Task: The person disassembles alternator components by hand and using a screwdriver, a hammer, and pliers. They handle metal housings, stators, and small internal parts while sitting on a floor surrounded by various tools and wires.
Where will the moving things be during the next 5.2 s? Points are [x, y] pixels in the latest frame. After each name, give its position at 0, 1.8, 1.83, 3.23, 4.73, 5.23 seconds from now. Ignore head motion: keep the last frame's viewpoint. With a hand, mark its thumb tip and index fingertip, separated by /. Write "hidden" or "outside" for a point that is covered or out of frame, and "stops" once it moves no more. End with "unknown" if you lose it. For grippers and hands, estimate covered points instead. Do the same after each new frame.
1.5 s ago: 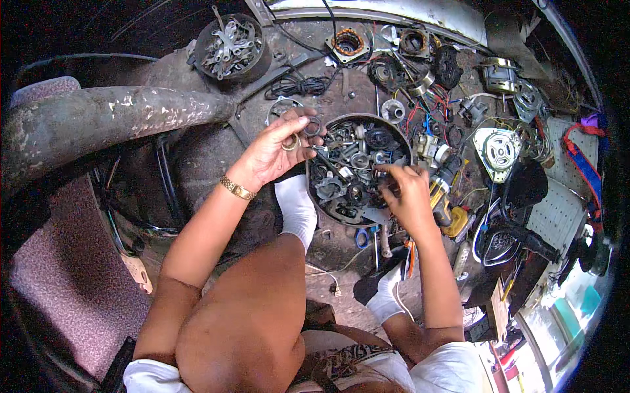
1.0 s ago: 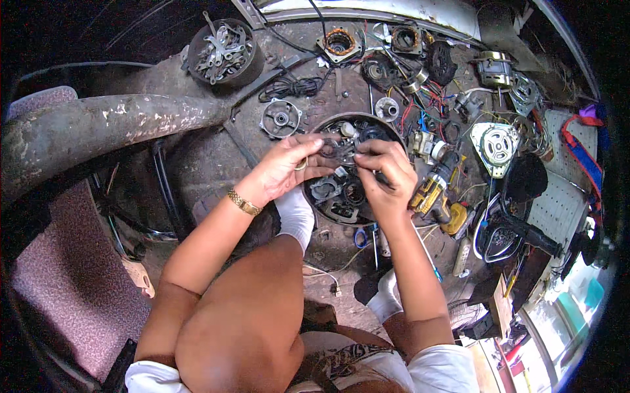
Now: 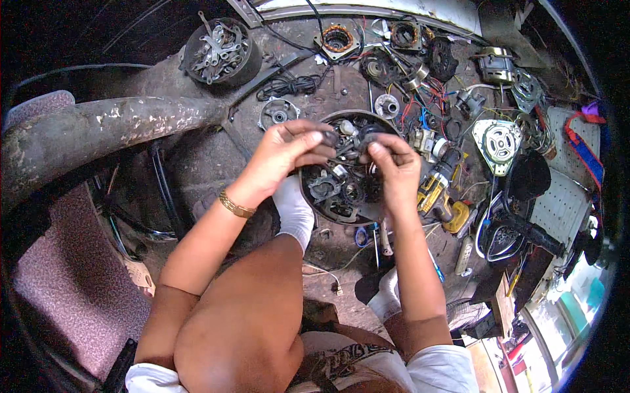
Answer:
bunch of thin metal rings: [328, 140] [270, 135] [269, 135] [350, 163] [343, 156] [344, 157]
thin dark metal ring: hidden hidden hidden [365, 162] [375, 154] [374, 154]
brass ring: hidden [265, 142] [265, 142] hidden [339, 170] [339, 170]
left hand: [318, 133]/[328, 130] [270, 114]/[278, 123] [270, 114]/[278, 122] [349, 164]/[349, 167] [335, 154]/[341, 155] [337, 154]/[338, 152]
right hand: [369, 146]/[370, 138] [324, 145]/[328, 141] [323, 145]/[328, 141] [372, 166]/[370, 163] [392, 158]/[388, 161] [389, 158]/[385, 159]

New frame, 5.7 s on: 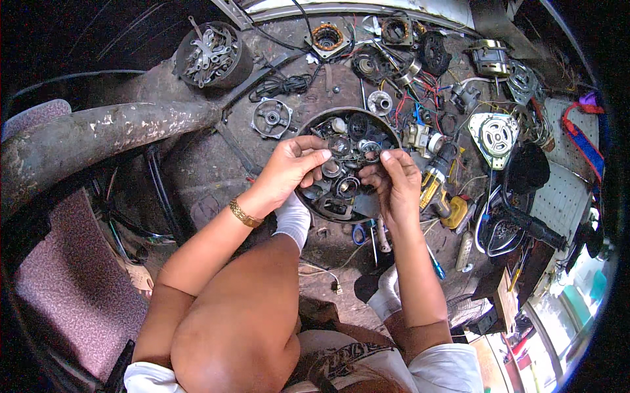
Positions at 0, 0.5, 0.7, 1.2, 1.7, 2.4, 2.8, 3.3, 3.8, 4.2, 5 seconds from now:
round black pan of metal parts: [348, 165] [348, 165] [348, 165] [348, 165] [345, 165] [363, 162] [450, 76] [451, 60] stops
bunch of thin metal rings: [335, 155] [308, 141] [313, 139] [272, 137] [275, 149] [297, 138] [286, 100] [275, 141] [249, 135] [295, 162] [305, 152]
thin dark metal ring: [369, 150] [385, 149] [370, 152] [392, 175] hidden hidden hidden hidden [467, 148] [310, 163] [351, 156]
brass ring: [331, 168] hidden hidden hidden hidden hidden hidden hidden hidden hidden [308, 153]
left hand: [327, 152]/[328, 150] [306, 130]/[308, 126] [312, 129]/[317, 122] [270, 126]/[280, 120] [276, 139]/[281, 146] [312, 144]/[302, 136] [304, 98]/[308, 95] [294, 148]/[295, 132] [266, 139]/[265, 125] [299, 170]/[297, 157] [303, 146]/[308, 132]
right hand: [387, 153]/[382, 155] [394, 150]/[392, 154] [379, 152]/[380, 155] [379, 175]/[395, 161] [368, 201]/[378, 191] [402, 191]/[395, 181] [467, 125]/[455, 122] [461, 98]/[437, 104] [463, 140]/[464, 138] [317, 167]/[310, 161] [352, 160]/[354, 151]

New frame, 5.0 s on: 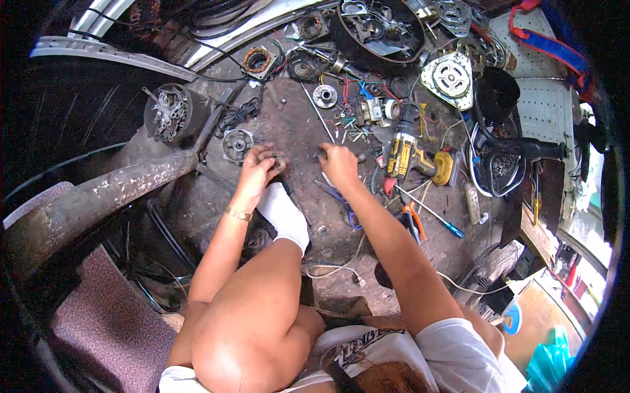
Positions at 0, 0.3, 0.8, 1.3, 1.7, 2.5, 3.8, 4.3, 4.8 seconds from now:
bunch of thin metal rings: [277, 164] [290, 160] [311, 168] [302, 178] [302, 179] [298, 175] [279, 163] [276, 166] hidden
brass ring: [280, 164] [291, 160] [315, 169] hidden hidden hidden hidden hidden hidden
gray round metal end housing: hidden hidden hidden hidden hidden [400, 108] [294, 166] stops
small metal bushing: [283, 100] [283, 100] [283, 100] [283, 100] [283, 100] [283, 100] [283, 100] [286, 103] [308, 151]
left hand: [272, 160]/[273, 146] [282, 157]/[280, 144] [301, 160]/[297, 149] [301, 170]/[299, 160] [303, 175]/[304, 164] [295, 174]/[299, 167] [286, 163]/[281, 154] [285, 165]/[280, 158] [289, 160]/[285, 157]
right hand: [323, 156]/[322, 148] [312, 166]/[316, 154] [313, 172]/[314, 158] [361, 169]/[357, 170] [432, 73]/[436, 76] [408, 132]/[410, 126] [304, 121]/[306, 113] [287, 107]/[290, 99] [314, 147]/[314, 142]

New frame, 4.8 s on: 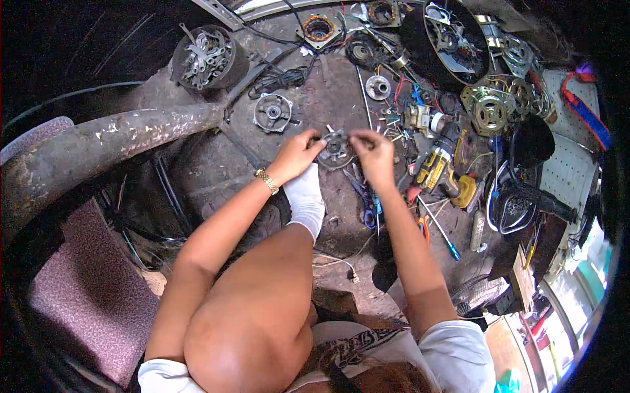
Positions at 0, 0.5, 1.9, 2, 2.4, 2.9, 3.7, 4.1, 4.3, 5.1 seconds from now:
bunch of thin metal rings: hidden hidden hidden [295, 137] [311, 147] [306, 140] hidden hidden hidden hidden
brass ring: hidden hidden hidden hidden [311, 147] hidden hidden hidden hidden [370, 132]
left hand: [324, 142]/[318, 137] [322, 135]/[317, 142] [306, 139]/[303, 141] [300, 133]/[299, 132] [298, 126]/[314, 124] [314, 141]/[314, 124] [322, 150]/[321, 133] [322, 150]/[319, 133] [329, 150]/[327, 134] [324, 106]/[327, 98]
right hand: [355, 136]/[355, 130] [351, 148]/[359, 138] [323, 148]/[340, 138] [334, 144]/[346, 137] [362, 153]/[363, 143] [337, 163]/[344, 144] [347, 154]/[351, 144] [336, 155]/[343, 148] [337, 152]/[345, 149] [387, 181]/[396, 172]

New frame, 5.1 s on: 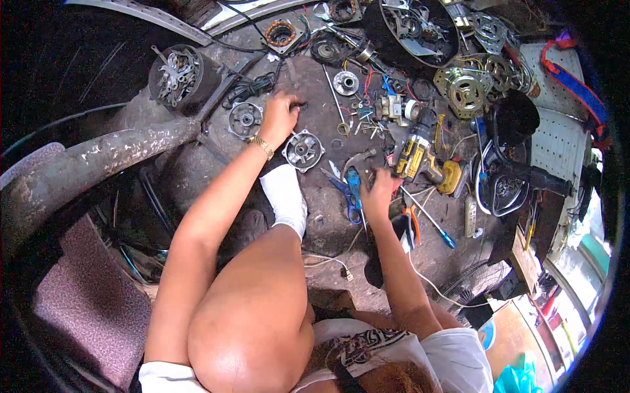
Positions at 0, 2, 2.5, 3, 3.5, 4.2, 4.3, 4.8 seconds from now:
claw hammer: [369, 175] [322, 121] [373, 203] [381, 208] stops
left hand: [296, 108]/[299, 100] [293, 115]/[290, 98] [303, 107]/[298, 97] [311, 171]/[304, 158] [306, 149]/[294, 129] [295, 150]/[293, 133] stops
right hand: [368, 175]/[376, 165] [324, 119]/[326, 112] [370, 202]/[372, 186] [326, 165]/[326, 164] [336, 164]/[338, 164] [311, 150]/[322, 146] [312, 148]/[325, 141] [309, 145]/[319, 134]

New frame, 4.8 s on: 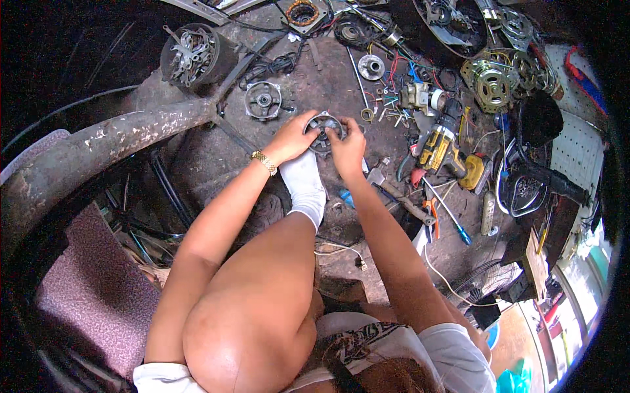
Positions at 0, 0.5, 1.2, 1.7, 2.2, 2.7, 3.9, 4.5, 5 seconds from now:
claw hammer: [400, 196] [400, 196] [400, 196] [400, 206] [410, 219] [415, 188] [423, 187] [436, 185] [453, 199]
blue-handled screwdriver: [348, 199] [348, 199] [348, 199] [348, 199] [348, 199] [350, 196] [396, 195] [390, 190] [390, 189]
left hand: [318, 130]/[314, 112] [308, 132]/[311, 118] [315, 129]/[311, 113] [310, 123]/[309, 114] [308, 124]/[297, 108] [311, 124]/[299, 108] [383, 189]/[400, 177] [383, 187]/[393, 174] [380, 186]/[393, 174]
right hand: [330, 129]/[340, 119] [321, 129]/[327, 114] [329, 130]/[336, 116] [381, 191]/[383, 171] [390, 213]/[384, 203] [357, 208]/[363, 194] [414, 189]/[421, 178] [425, 192]/[428, 184] [434, 204]/[443, 193]

